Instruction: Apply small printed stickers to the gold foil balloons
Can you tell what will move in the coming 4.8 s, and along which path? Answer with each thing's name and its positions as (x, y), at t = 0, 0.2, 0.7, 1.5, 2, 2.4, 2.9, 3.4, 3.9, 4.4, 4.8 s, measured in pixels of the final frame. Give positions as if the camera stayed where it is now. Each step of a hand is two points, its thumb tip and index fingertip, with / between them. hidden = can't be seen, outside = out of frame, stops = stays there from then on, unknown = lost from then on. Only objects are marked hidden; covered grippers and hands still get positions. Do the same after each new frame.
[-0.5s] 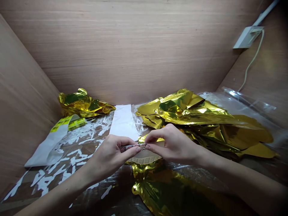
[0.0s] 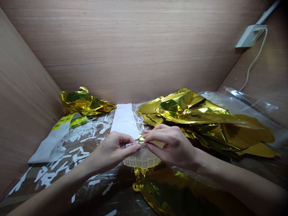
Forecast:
sheet of small printed stickers: (142, 158) (143, 155) (126, 125) (127, 128) (127, 128) (128, 130) (126, 131) (126, 132) (136, 192) (138, 203) (148, 160)
gold foil balloon: (180, 192) (180, 192) (180, 192) (180, 192) (180, 192) (180, 192) (183, 192) (169, 170) (203, 193) (197, 84) (206, 83)
left hand: (142, 148)/(137, 156) (138, 142)/(133, 150) (118, 120)/(119, 121) (121, 122)/(121, 125) (121, 123)/(122, 126) (122, 125)/(123, 127) (122, 125)/(122, 129) (119, 126)/(118, 129) (108, 203)/(105, 198) (117, 182)/(116, 173) (139, 152)/(129, 156)
right hand: (147, 145)/(144, 147) (149, 141)/(147, 142) (140, 159)/(141, 162) (139, 157)/(140, 162) (139, 157)/(138, 159) (139, 157)/(139, 159) (143, 152)/(145, 156) (158, 194)/(159, 205) (171, 162)/(179, 154) (229, 28)/(228, 34) (205, 71)/(199, 74)

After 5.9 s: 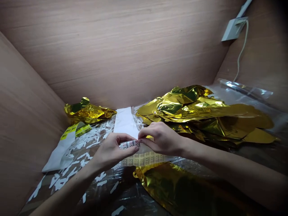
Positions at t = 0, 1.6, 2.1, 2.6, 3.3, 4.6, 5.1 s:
sheet of small printed stickers: (142, 155) hidden (124, 205) (130, 206) (133, 206) hidden (130, 206)
gold foil balloon: (180, 191) (180, 191) (180, 191) (180, 191) (180, 191) (166, 183) (191, 187)
right hand: (141, 140)/(140, 141) (141, 150)/(141, 152) (140, 151)/(141, 153) (140, 150)/(141, 153) (139, 149)/(140, 152) (163, 193)/(155, 183) (169, 163)/(164, 167)

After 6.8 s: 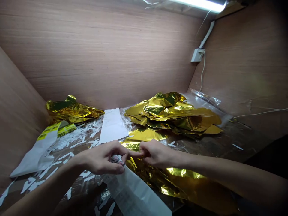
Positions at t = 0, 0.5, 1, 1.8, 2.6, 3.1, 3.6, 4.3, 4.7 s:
sheet of small printed stickers: hidden (130, 192) (147, 175) (131, 143) (122, 130) (111, 149) (92, 181) (93, 188) (93, 189)
gold foil balloon: (182, 177) (177, 121) (169, 66) (170, 103) stops
right hand: (146, 160)/(143, 157) (159, 91)/(161, 97) (167, 81)/(164, 81) (126, 133)/(124, 134) (130, 120)/(130, 120) (124, 147)/(127, 150) (125, 149)/(129, 154) stops

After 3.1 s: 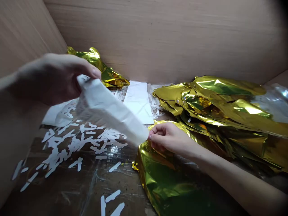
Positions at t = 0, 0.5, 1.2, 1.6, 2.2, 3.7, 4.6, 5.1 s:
sheet of small printed stickers: (133, 140) (99, 188) (100, 190) (99, 192) (98, 212) (109, 213) (114, 211) (117, 209)
gold foil balloon: (173, 183) (173, 183) (173, 183) (173, 183) (186, 200) (197, 215) (211, 195) outside
right hand: (146, 137)/(150, 143) (146, 139)/(149, 146) (146, 140)/(150, 147) (148, 139)/(149, 144) (156, 127)/(159, 131) (181, 168)/(203, 184) (195, 166)/(220, 174) unknown

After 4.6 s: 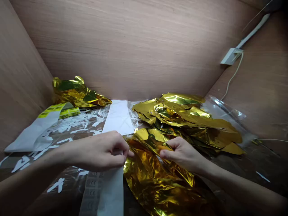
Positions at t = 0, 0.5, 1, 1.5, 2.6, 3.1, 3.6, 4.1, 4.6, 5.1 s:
sheet of small printed stickers: (100, 205) (103, 204) (109, 194) (133, 174) (144, 136) (142, 135) (146, 144) (149, 148) (152, 141) (177, 171)
gold foil balloon: (164, 168) (194, 113) (213, 77) (183, 107) stops

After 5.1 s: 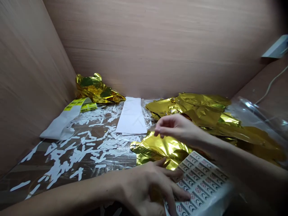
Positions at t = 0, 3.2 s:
sheet of small printed stickers: (200, 185) (207, 215)
left hand: (167, 212)/outside outside

